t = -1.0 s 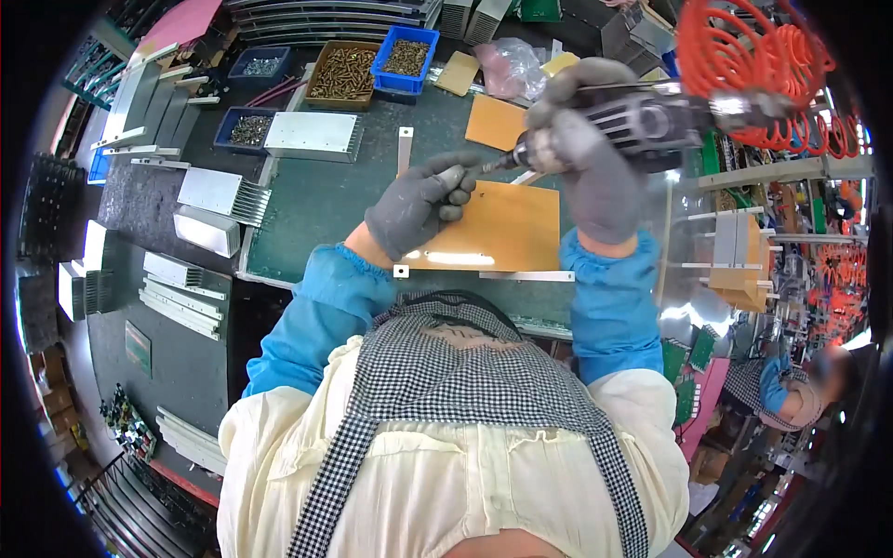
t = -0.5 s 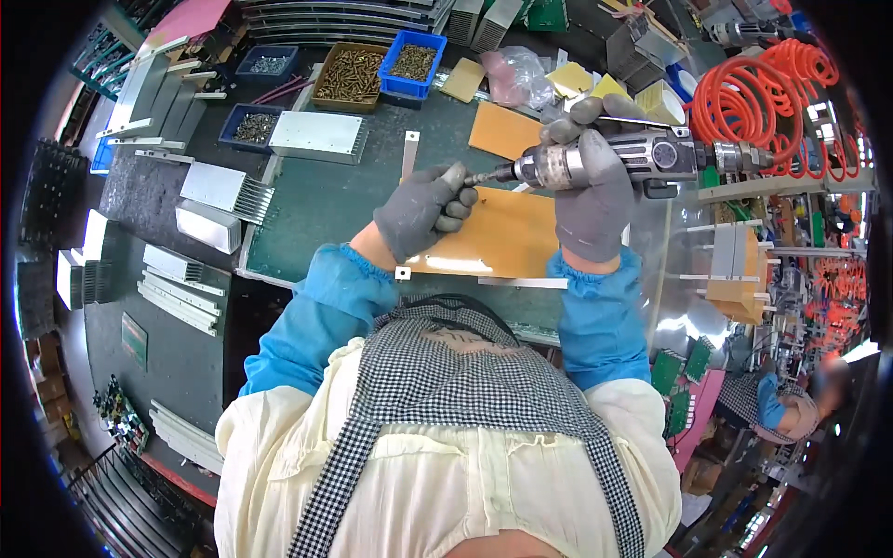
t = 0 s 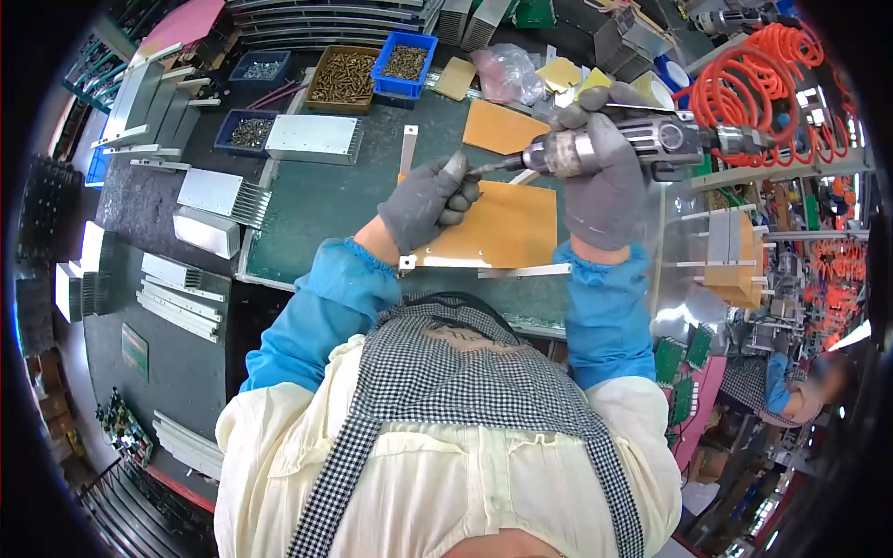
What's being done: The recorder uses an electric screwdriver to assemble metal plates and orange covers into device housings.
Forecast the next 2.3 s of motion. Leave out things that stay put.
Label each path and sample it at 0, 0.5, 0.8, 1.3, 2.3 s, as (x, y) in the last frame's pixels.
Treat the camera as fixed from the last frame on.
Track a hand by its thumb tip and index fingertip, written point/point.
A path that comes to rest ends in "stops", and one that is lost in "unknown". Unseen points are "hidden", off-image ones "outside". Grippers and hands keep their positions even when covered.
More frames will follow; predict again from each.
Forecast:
power screwdriver with red coiled hose: (618, 145) (544, 240) (519, 224) (484, 211) (620, 208)
small screw: (474, 172) (432, 252) (427, 253) hidden hidden
left hand: (462, 155)/(477, 178) (463, 174)/(479, 170) (464, 167)/(485, 167) (461, 186)/(485, 164) (468, 170)/(479, 184)
right hand: (605, 124)/(624, 86) (487, 230)/(511, 178) (458, 227)/(484, 175) (427, 227)/(442, 174) (593, 174)/(639, 146)

